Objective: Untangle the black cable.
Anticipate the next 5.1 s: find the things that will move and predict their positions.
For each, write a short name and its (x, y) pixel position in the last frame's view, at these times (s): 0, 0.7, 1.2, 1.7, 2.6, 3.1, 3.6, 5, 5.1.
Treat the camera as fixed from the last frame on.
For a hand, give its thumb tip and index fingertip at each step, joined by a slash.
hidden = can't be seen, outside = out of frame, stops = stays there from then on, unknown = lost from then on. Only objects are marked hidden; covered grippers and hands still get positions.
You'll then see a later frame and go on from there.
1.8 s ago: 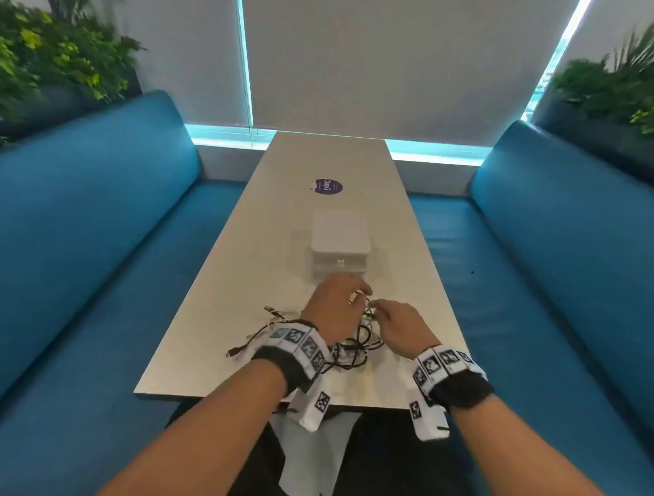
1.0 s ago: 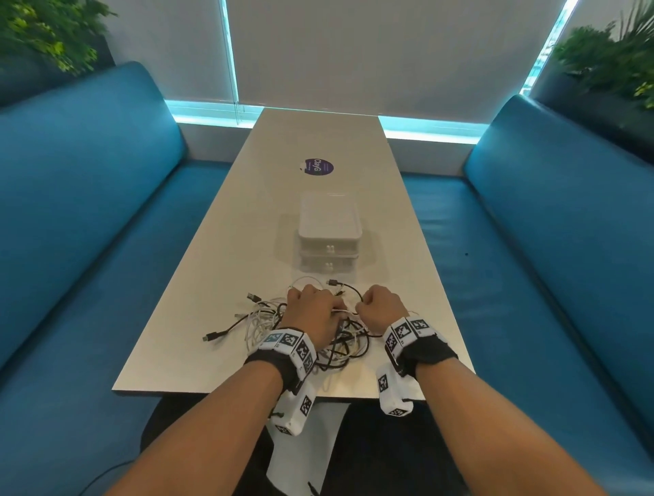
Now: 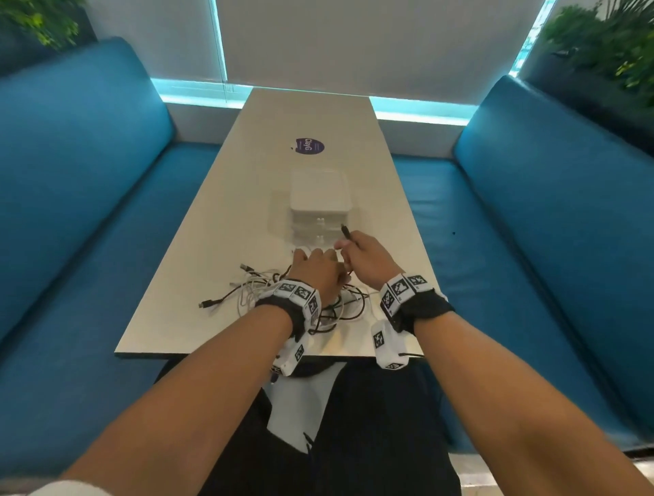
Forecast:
tangled bundle of black and white cables: (301, 297) (298, 300) (294, 298) (297, 298) (295, 294) (293, 286) (288, 282) stops
black cable: (349, 288) (359, 275) (338, 278) (353, 263) (349, 268) (364, 262) (379, 267) (379, 258) (382, 258)
left hand: (346, 274)/(339, 275) (332, 279)/(337, 273) (320, 283)/(328, 271) (326, 277)/(330, 261) (333, 272)/(333, 255) (324, 263)/(347, 261) (337, 266)/(336, 252) (341, 275)/(335, 274) (333, 272)/(332, 275)
right hand: (347, 243)/(337, 249) (381, 245)/(385, 251) (341, 272)/(343, 280) (373, 260)/(373, 260) (356, 261)/(361, 265) (374, 260)/(377, 264) (405, 261)/(407, 263) (380, 260)/(374, 265) (387, 261)/(381, 265)

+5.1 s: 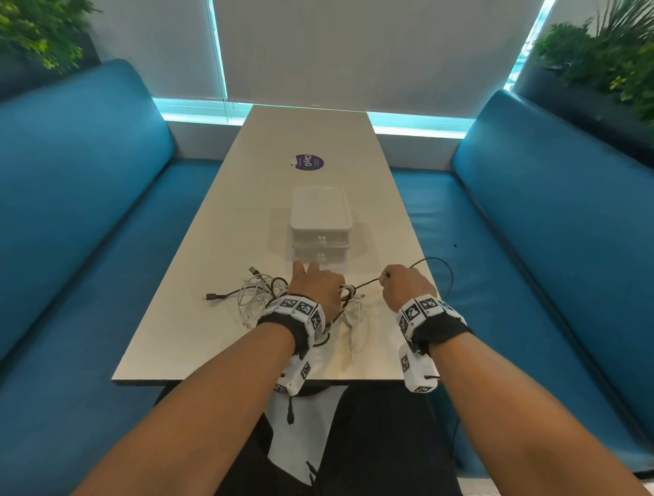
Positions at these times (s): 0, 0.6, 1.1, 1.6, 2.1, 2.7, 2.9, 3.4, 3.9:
tangled bundle of black and white cables: (288, 300) (288, 298) (287, 298) (284, 291) (286, 288) (286, 287) stops
black cable: (384, 276) (362, 289) (362, 282) (366, 288) (371, 293) (387, 289) (388, 288) (396, 274) (381, 287)
left hand: (335, 291)/(334, 294) (329, 295)/(348, 277) (347, 305)/(332, 295) (335, 303)/(330, 294) (333, 294)/(342, 291) (325, 289)/(340, 281) (329, 284)/(338, 278) (331, 303)/(329, 297) (334, 302)/(342, 274)
right hand: (390, 279)/(383, 283) (358, 286)/(359, 288) (364, 277)/(369, 284) (367, 284)/(373, 290) (356, 296)/(352, 293) (362, 292)/(361, 294) (358, 296)/(355, 296) (365, 287)/(370, 286) (389, 287)/(387, 284)

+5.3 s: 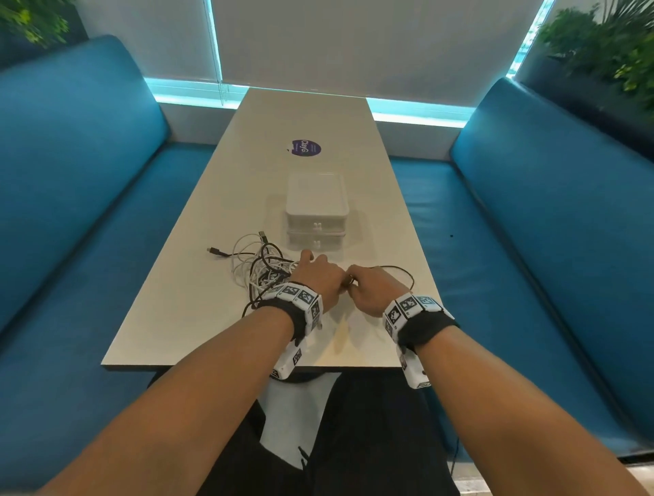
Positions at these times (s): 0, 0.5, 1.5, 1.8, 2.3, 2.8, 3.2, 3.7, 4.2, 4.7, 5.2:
black cable: (386, 267) (389, 273) (402, 265) (390, 247) (396, 250) (402, 252) (402, 254) (404, 252) (402, 242) (377, 248) (375, 247)
left hand: (338, 281)/(337, 292) (331, 284)/(326, 287) (332, 289)/(324, 292) (344, 284)/(335, 286) (321, 295)/(319, 287) (314, 294)/(320, 276) (330, 283)/(331, 280) (304, 278)/(312, 274) (311, 287)/(317, 286) (306, 289)/(304, 286) (306, 291)/(306, 288)
right hand: (351, 286)/(347, 284) (397, 273)/(393, 273) (379, 278)/(376, 281) (347, 289)/(341, 290) (345, 276)/(354, 288) (364, 269)/(370, 278) (344, 286)/(345, 294) (369, 265)/(371, 275) (352, 276)/(356, 252) (378, 283)/(377, 285) (328, 279)/(325, 267)

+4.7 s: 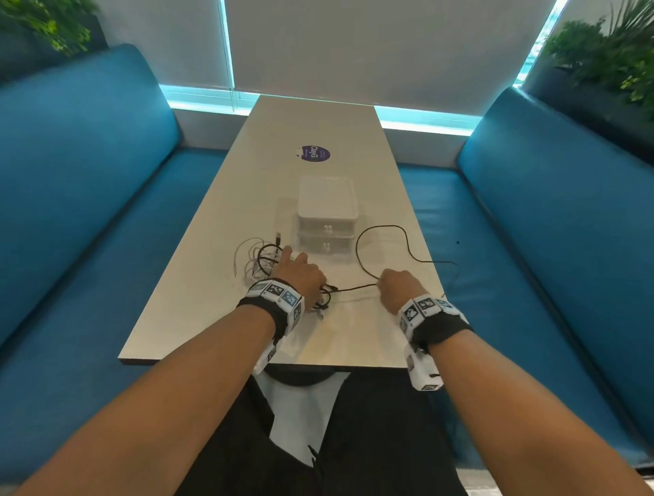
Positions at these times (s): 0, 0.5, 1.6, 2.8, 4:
tangled bundle of black and white cables: (272, 271) (269, 271) (264, 269) (265, 276) (281, 280)
black cable: (386, 251) (384, 249) (421, 261) (410, 268) (410, 268)
black cable: hidden hidden (266, 262) (331, 286) (344, 291)
left hand: (315, 290)/(314, 287) (316, 291)/(316, 289) (309, 290)/(307, 292) (317, 294)/(318, 292) (327, 297)/(324, 289)
right hand: (386, 285)/(385, 287) (338, 280)/(335, 268) (421, 290)/(421, 289) (339, 286)/(342, 288) (361, 277)/(364, 280)

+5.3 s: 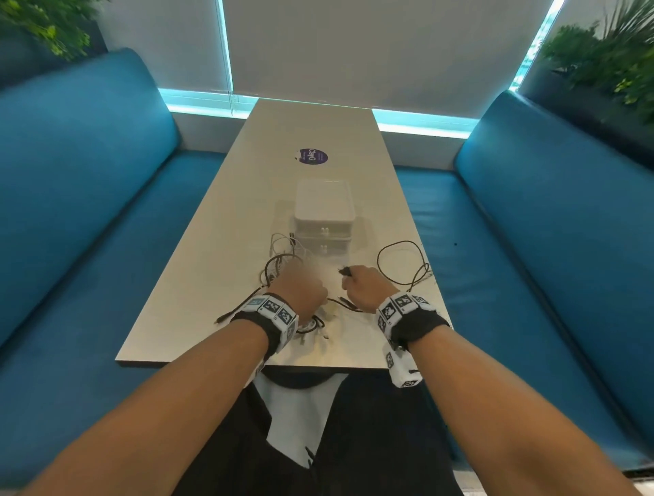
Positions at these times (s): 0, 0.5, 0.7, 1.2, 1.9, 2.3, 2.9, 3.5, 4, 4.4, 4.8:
tangled bundle of black and white cables: (278, 280) (280, 281) (279, 277) (274, 274) (277, 276) (278, 278) (276, 281) (274, 279) (274, 275) (261, 281) (265, 280)
black cable: (339, 299) (332, 284) (328, 279) (331, 294) (332, 288) (331, 285) (342, 287) (331, 292) (344, 278) (358, 279) (344, 260)
left hand: (310, 301)/(315, 299) (307, 295)/(314, 294) (305, 291)/(313, 293) (305, 290)/(301, 292) (308, 299)/(309, 298) (309, 295)/(315, 296) (306, 296)/(304, 302) (315, 300)/(305, 305) (319, 294)/(319, 285) (310, 292)/(313, 296) (318, 288)/(316, 276)
right hand: (349, 277)/(348, 284) (335, 290)/(337, 297) (331, 279)/(333, 286) (346, 285)/(352, 287) (334, 275)/(336, 284) (333, 286)/(338, 291) (359, 277)/(362, 278) (329, 293)/(335, 295) (342, 278)/(347, 279) (366, 273)/(371, 277) (328, 276)/(329, 281)

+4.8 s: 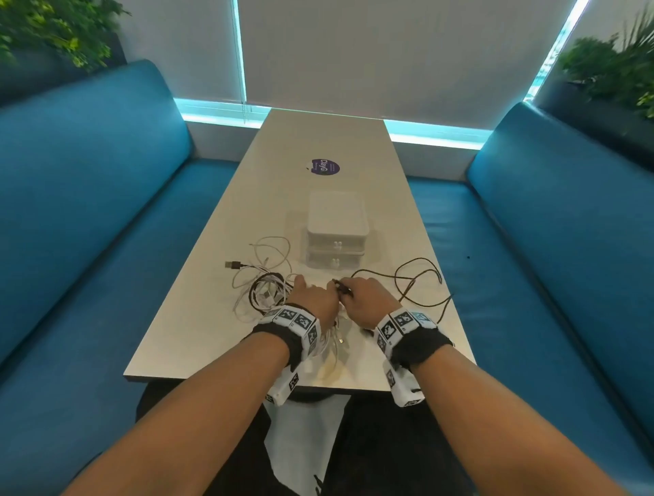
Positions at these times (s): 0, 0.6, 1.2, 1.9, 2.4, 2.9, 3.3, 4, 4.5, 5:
black cable: (358, 276) (365, 289) (354, 298) (363, 294) (363, 290) (364, 282) (356, 284) (370, 278) (374, 284) (367, 286)
left hand: (330, 304)/(328, 291) (330, 312)/(324, 315) (333, 305)/(328, 315) (334, 300)/(328, 313) (332, 300)/(325, 310) (334, 294)/(327, 302) (330, 295)/(329, 295) (331, 289)/(338, 288) (333, 288)/(333, 292) (342, 294)/(340, 303)
right hand: (341, 293)/(342, 297) (364, 287)/(370, 298) (343, 299)/(349, 306) (357, 296)/(363, 301) (358, 290)/(368, 298) (366, 280)/(372, 278) (349, 287)/(360, 288) (360, 278)/(378, 288) (373, 282)/(382, 294) (358, 288)/(360, 293)

